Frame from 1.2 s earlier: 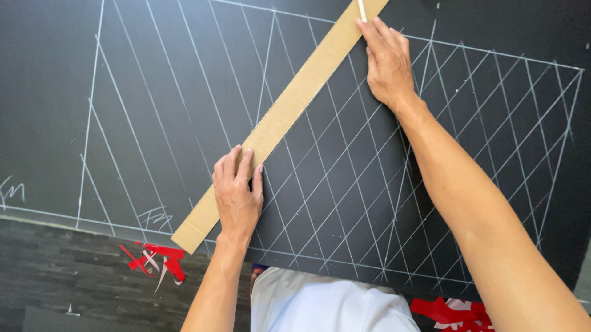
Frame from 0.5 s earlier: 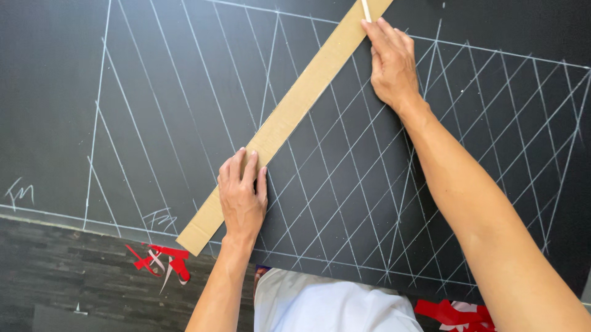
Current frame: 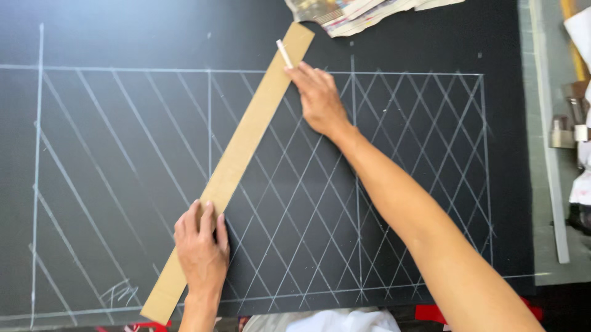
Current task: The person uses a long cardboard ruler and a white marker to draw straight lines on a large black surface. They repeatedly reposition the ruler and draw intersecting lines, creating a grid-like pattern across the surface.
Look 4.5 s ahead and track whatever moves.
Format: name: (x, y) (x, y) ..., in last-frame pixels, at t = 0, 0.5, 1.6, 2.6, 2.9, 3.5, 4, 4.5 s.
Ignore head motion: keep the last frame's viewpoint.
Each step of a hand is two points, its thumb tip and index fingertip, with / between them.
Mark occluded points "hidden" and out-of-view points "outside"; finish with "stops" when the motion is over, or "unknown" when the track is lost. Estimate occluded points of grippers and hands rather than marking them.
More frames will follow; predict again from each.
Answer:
white marker pencil: (287, 60) (285, 56) (282, 56) (212, 141) (189, 170) (189, 172) (189, 174) (256, 59)
left hand: (220, 216)/(209, 203) (221, 214)/(210, 200) (274, 167)/(247, 151) (286, 164)/(259, 147) (276, 177)/(270, 156) (278, 176)/(268, 153) (281, 168)/(260, 153) (288, 165)/(261, 149)
right hand: (302, 89)/(287, 67) (304, 88)/(287, 65) (300, 90)/(282, 66) (210, 130)/(212, 136) (183, 165)/(189, 169) (185, 168)/(191, 169) (186, 167)/(193, 166) (249, 51)/(259, 51)

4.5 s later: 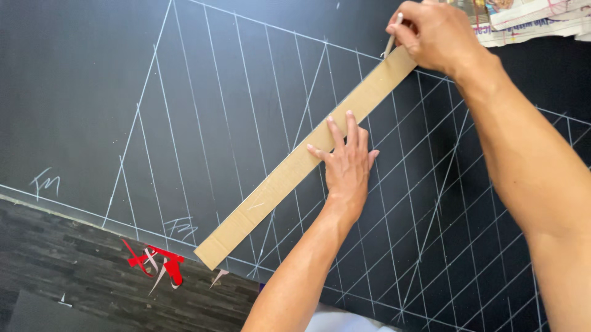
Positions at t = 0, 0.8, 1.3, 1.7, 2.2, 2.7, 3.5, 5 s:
long cardboard ruler: (321, 141) (320, 151) (317, 137) (318, 138) (317, 135) (315, 138) (305, 157) (311, 141)
white marker pencil: (392, 36) (411, 60) (405, 53) (404, 58) (406, 54) (406, 54) (410, 74) (393, 40)
left hand: (376, 152)/(354, 127) (315, 174)/(308, 155) (306, 170)/(297, 154) (306, 170)/(298, 153) (306, 168)/(300, 151) (306, 168)/(310, 149) (360, 162)/(332, 142) (366, 159)/(337, 149)
right hand: (392, 26)/(398, 29) (402, 92)/(404, 69) (399, 85)/(394, 67) (399, 84)/(394, 68) (402, 82)/(396, 64) (400, 85)/(397, 66) (406, 99)/(402, 79) (394, 28)/(391, 37)

